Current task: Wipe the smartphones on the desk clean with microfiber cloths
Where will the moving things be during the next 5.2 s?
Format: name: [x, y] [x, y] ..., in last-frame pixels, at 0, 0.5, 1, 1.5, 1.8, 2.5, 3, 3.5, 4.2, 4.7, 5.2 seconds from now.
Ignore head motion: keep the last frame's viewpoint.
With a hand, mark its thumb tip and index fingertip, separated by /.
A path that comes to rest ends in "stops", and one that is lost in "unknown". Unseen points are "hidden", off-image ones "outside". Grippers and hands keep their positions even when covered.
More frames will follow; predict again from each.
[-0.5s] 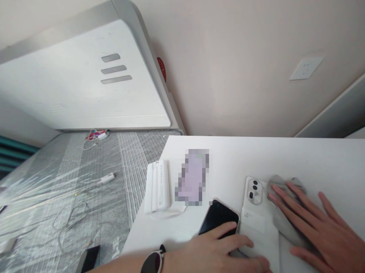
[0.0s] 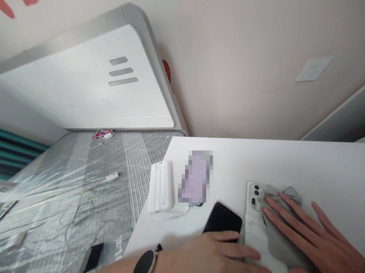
gray microfiber cloth: [284, 226] [286, 225] [285, 227] [286, 227] [286, 227] [286, 227] [287, 227] [287, 226] [284, 226] [279, 227] [263, 239]
left hand: outside [179, 211]/[184, 202] [181, 217]/[186, 200] [190, 228]/[193, 199] [191, 232]/[195, 201] [192, 229]/[196, 200] [195, 170]/[196, 155] [188, 179]/[192, 161] unknown
right hand: [282, 267]/[267, 216] [283, 263]/[268, 214] [284, 263]/[268, 215] [283, 262]/[268, 217] [283, 261]/[268, 216] [285, 263]/[269, 217] [283, 262]/[268, 216] [283, 262]/[268, 216] [273, 250]/[262, 210] [272, 263]/[255, 223] [271, 270]/[248, 242]

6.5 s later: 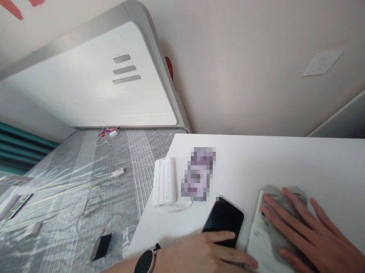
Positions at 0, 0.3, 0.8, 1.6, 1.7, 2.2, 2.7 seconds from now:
gray microfiber cloth: [285, 221] [281, 220] [276, 221] [275, 219] stops
left hand: outside outside outside [191, 206]/[194, 184] [190, 208]/[193, 182] [189, 202]/[194, 178] [189, 212]/[197, 189]
right hand: [275, 254]/[258, 218] [274, 257]/[257, 224] [275, 261]/[255, 225] [278, 256]/[256, 226] [278, 256]/[256, 226] [283, 251]/[256, 227] [288, 248]/[257, 227]

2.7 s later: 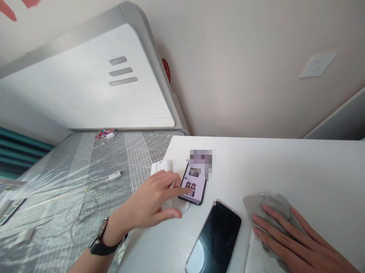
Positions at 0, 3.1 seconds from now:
left hand: [184, 221]/[193, 194] [194, 231]/[197, 199]

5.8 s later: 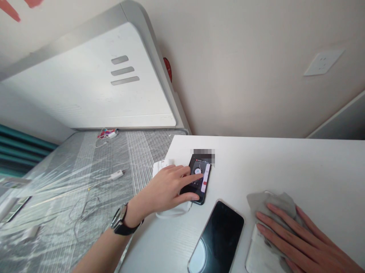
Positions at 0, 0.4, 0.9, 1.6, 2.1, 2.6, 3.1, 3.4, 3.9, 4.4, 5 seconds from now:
gray microfiber cloth: hidden [274, 219] [276, 220] [282, 226] [299, 264] outside outside outside outside outside outside
white smartphone: hidden [267, 241] [273, 251] [275, 260] outside outside outside outside outside outside outside
left hand: [200, 201]/[202, 179] [204, 202]/[206, 178] [191, 214]/[187, 181] [198, 184]/[189, 158] outside outside outside outside outside outside outside

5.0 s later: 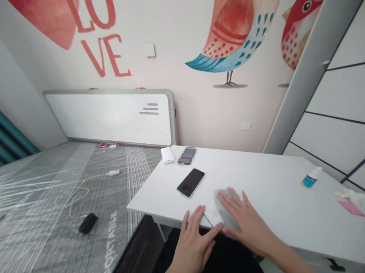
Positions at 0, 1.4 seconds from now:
gray microfiber cloth: [228, 209] [216, 202]
white smartphone: [218, 210] [219, 200]
left hand: [213, 238]/[221, 223] [211, 208]/[210, 215]
right hand: [223, 228]/[220, 195] [213, 213]/[211, 188]

